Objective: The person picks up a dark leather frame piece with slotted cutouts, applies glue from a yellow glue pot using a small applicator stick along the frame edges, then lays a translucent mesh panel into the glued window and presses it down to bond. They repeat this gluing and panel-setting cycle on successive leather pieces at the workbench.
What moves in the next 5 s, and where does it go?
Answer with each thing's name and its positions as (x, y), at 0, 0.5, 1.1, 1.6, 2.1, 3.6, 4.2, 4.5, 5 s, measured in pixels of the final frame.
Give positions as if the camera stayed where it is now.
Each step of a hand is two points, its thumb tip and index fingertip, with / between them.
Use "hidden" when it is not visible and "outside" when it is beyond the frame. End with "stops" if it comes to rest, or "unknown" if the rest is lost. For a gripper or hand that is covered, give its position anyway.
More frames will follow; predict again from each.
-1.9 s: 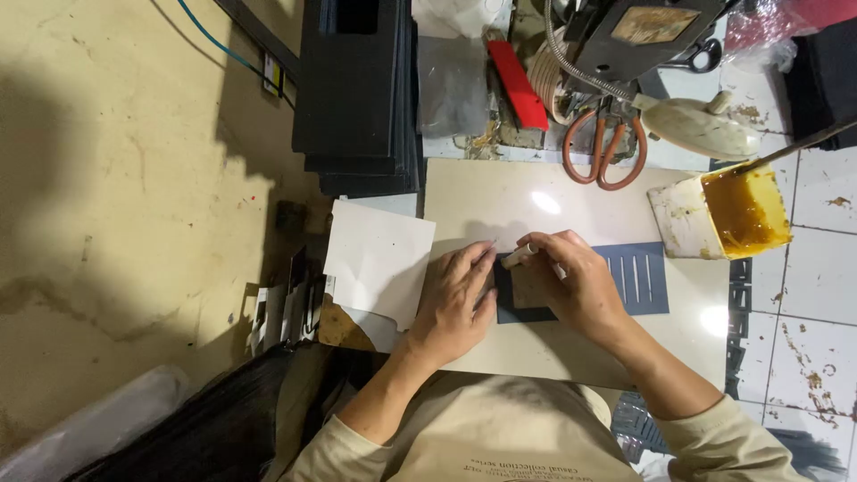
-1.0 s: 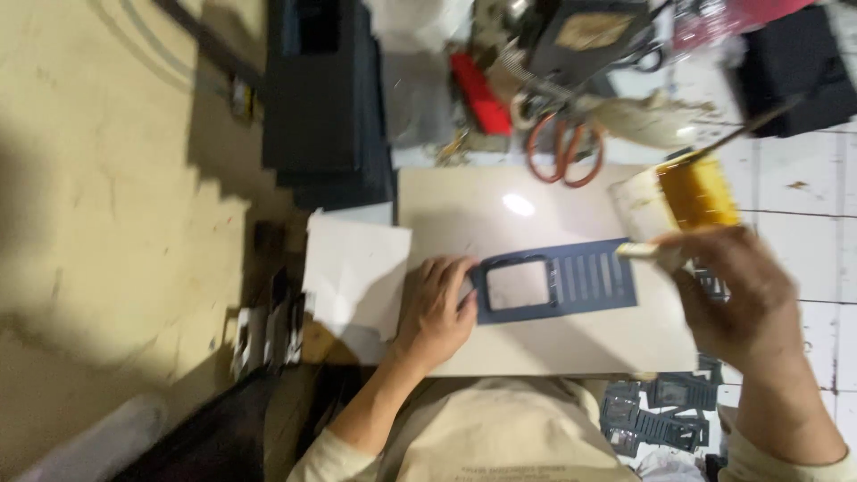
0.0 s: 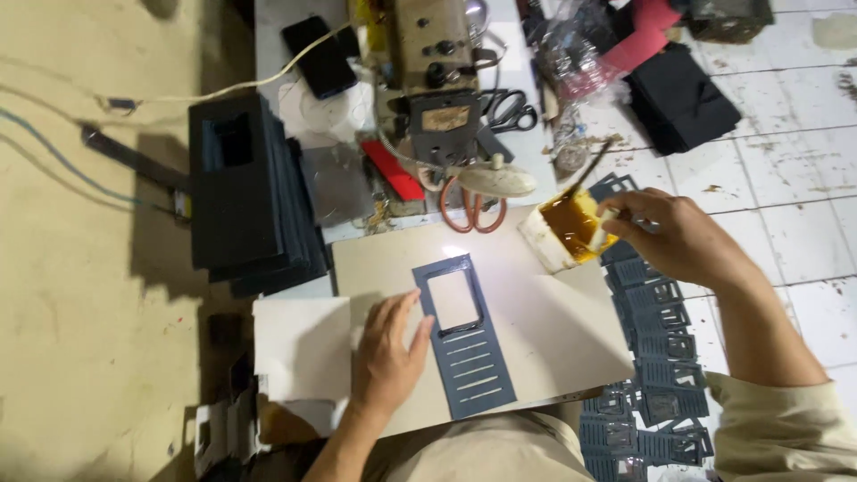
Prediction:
dark blue slotted leather frame: (463, 337) (463, 335) (466, 334) (453, 342) (461, 326) (453, 299) stops
small white glue applicator stick: (603, 228) (459, 265) (449, 271) (455, 322) (518, 239) (495, 219) stops
left hand: (430, 320)/(415, 291) (459, 375)/(411, 328) (457, 369)/(416, 332) (459, 366)/(417, 335) (449, 360)/(421, 353) (351, 148)/(347, 150) (347, 133)/(347, 136) (391, 264)/(405, 245) (439, 351)/(439, 362)
right hand: (610, 224)/(604, 208) (454, 273)/(446, 253) (450, 280)/(432, 261) (451, 326)/(433, 310) (517, 259)/(517, 250) (491, 261)/(488, 238) (492, 261)/(489, 238) (497, 274)/(499, 248) (487, 337)/(488, 337)

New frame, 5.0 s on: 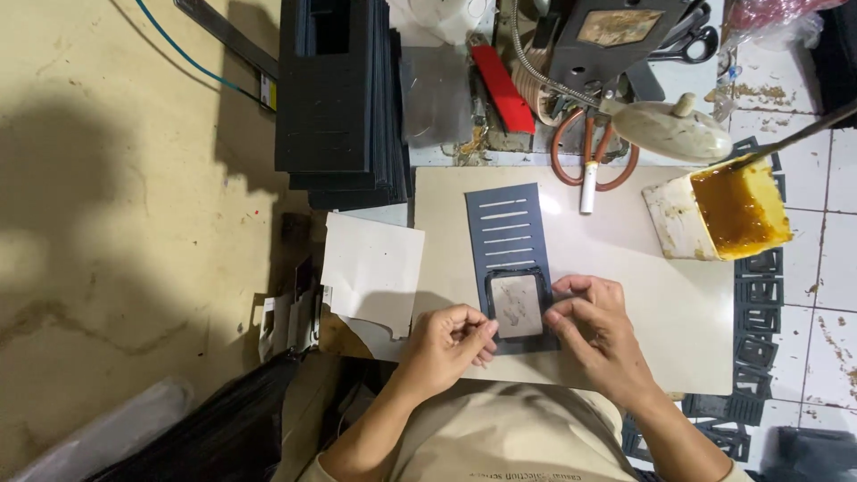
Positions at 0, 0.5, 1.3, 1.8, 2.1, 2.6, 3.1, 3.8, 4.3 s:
translucent window panel: (518, 308) (516, 304) (513, 303) (514, 305) (508, 312) (517, 308) (510, 302) (500, 304) (502, 315)
left hand: (493, 325)/(490, 336) (496, 304)/(482, 322) (495, 302)/(479, 321) (484, 302)/(467, 304) (490, 312)/(486, 275) (512, 332)/(495, 282) (513, 337)/(496, 293) (477, 371)/(485, 343) (482, 375)/(481, 351)
right hand: (550, 325)/(551, 325) (544, 294)/(552, 295) (540, 293)/(548, 294) (542, 289)/(564, 267) (497, 274)/(529, 227) (537, 274)/(572, 223) (542, 338)/(566, 278) (495, 334)/(501, 268) (484, 286)/(495, 213)

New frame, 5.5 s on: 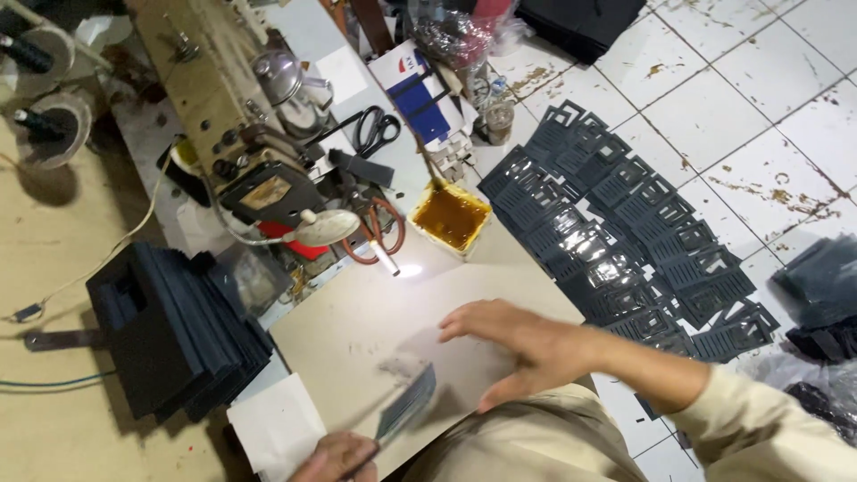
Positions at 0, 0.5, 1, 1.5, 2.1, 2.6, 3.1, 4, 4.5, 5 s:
dark blue slotted leather frame: (404, 406) (474, 350) (623, 204) (532, 182) (500, 165) (495, 157) hidden hidden hidden hidden
dark blue slotted leather frame: (145, 335) (145, 335) (145, 335) (145, 335) (145, 335) (145, 335) (145, 335) (189, 319) (148, 321) (411, 357)
small white glue applicator stick: (384, 258) (384, 258) (384, 258) (384, 258) (384, 258) (384, 258) (384, 258) (408, 257) (479, 200) (464, 196)
translucent window panel: (391, 422) (432, 370) hidden hidden hidden hidden hidden hidden hidden hidden
left hand: (363, 456)/(343, 437) (381, 398)/(345, 380) (474, 332)/(459, 302) (468, 333)/(454, 308) (469, 343)/(455, 320) (466, 341)/(452, 320) (467, 318)/(456, 295) (239, 354)/(197, 334) (136, 371)/(142, 363) (361, 375)/(374, 371)
right hand: (483, 401)/(447, 339) (562, 336)/(551, 330) (643, 219)/(640, 195) (546, 173)/(544, 161) (508, 160)/(505, 150) (475, 184)/(476, 177) (538, 221)/(538, 230) (421, 273)/(414, 259) (482, 204)/(477, 186) (459, 195)/(459, 178)

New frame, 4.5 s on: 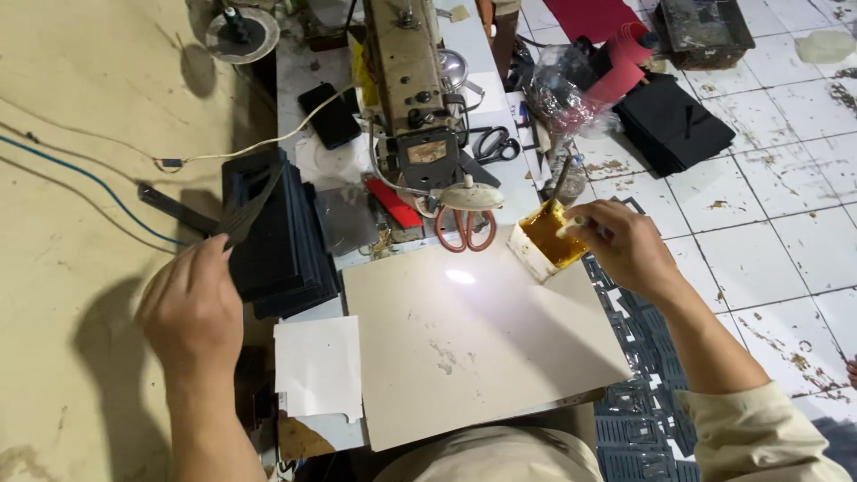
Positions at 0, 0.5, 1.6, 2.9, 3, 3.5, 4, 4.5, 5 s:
dark blue slotted leather frame: (252, 208) (445, 345) (434, 330) (421, 322) (423, 322) (421, 323) (423, 322) (434, 314) (420, 308)
small white glue applicator stick: (569, 226) (552, 219) (500, 150) (442, 294) (439, 294) (433, 293) (435, 324) (431, 321) (419, 324)
left hand: (221, 247)/(225, 244) (384, 347)/(395, 349) (403, 349)/(367, 323) (409, 351)/(375, 326) (410, 352)/(376, 326) (410, 352)/(377, 325) (410, 353)/(378, 326) (413, 308)/(379, 261) (410, 320)/(360, 279)
right hand: (569, 231)/(567, 215) (548, 217)/(549, 204) (500, 140)/(478, 90) (454, 292)/(446, 282) (450, 293)/(442, 283) (444, 291)/(437, 281) (456, 323)/(438, 310) (450, 318)/(434, 307) (440, 327)/(421, 317)

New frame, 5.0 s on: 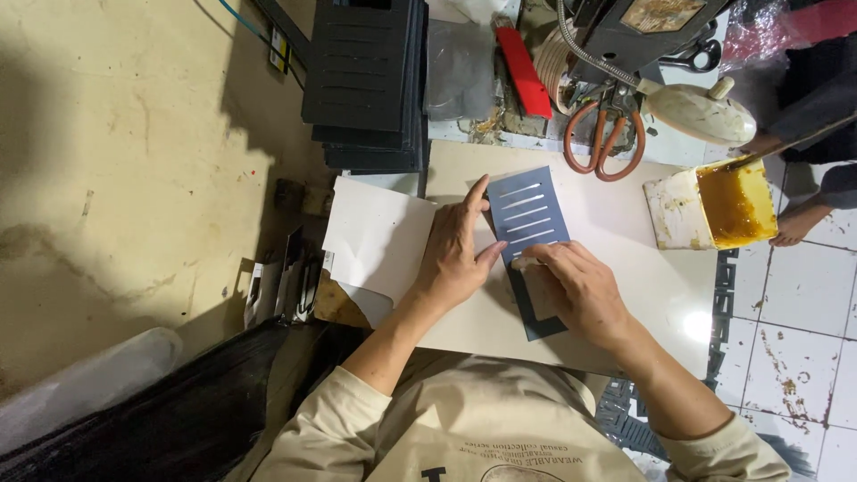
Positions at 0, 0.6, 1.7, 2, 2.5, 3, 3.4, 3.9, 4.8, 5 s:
dark blue slotted leather frame: (534, 244) (533, 254) (569, 271) (565, 272) (575, 299) (575, 293) (566, 304) (561, 307) (563, 305) (566, 301)
small white glue applicator stick: (528, 262) (534, 306) (516, 300) (503, 302) (534, 303) (525, 302) (742, 239) (753, 206) (764, 242) (730, 323)
left hand: (504, 248)/(481, 178) (504, 250)/(483, 182) (482, 300)/(475, 278) (484, 317)/(477, 293) (486, 307)/(480, 290) (484, 300)/(483, 272) stops
right hand: (540, 272)/(528, 254) (553, 319)/(535, 295) (530, 314)/(518, 291) (527, 327)/(501, 296) (554, 313)/(543, 299) (549, 310)/(543, 292) (762, 261)/(767, 246) (763, 210)/(767, 190) (772, 244)/(774, 224) (746, 316)/(739, 296)

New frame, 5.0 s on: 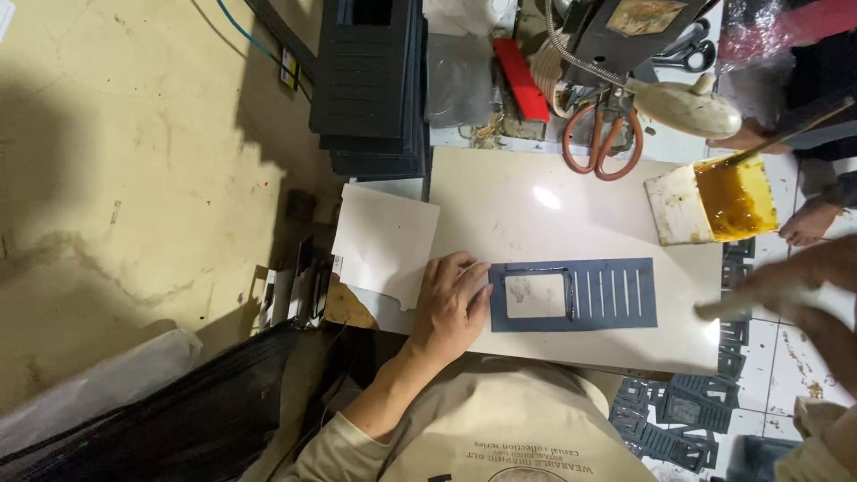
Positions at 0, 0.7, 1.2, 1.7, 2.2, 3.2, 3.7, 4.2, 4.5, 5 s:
dark blue slotted leather frame: (573, 295) (604, 292) (579, 291) (605, 294) (571, 283) (537, 286) (542, 283) (519, 284) (521, 295) (532, 294)
small white glue applicator stick: (734, 305) (518, 267) (514, 308) (515, 270) (586, 288) (757, 203) (741, 211) (721, 221) (525, 237) (508, 218)
left hand: (487, 288)/(484, 264) (485, 291)/(489, 259) (490, 291)/(491, 260) (488, 292)/(488, 262) (494, 265)/(500, 240) (546, 357)/(578, 340) unknown
right hand: (749, 298)/(741, 279) (528, 268)/(521, 250) (527, 318)/(514, 296) (526, 277)/(519, 260) (603, 299)/(592, 280) (776, 209)/(772, 182) unknown

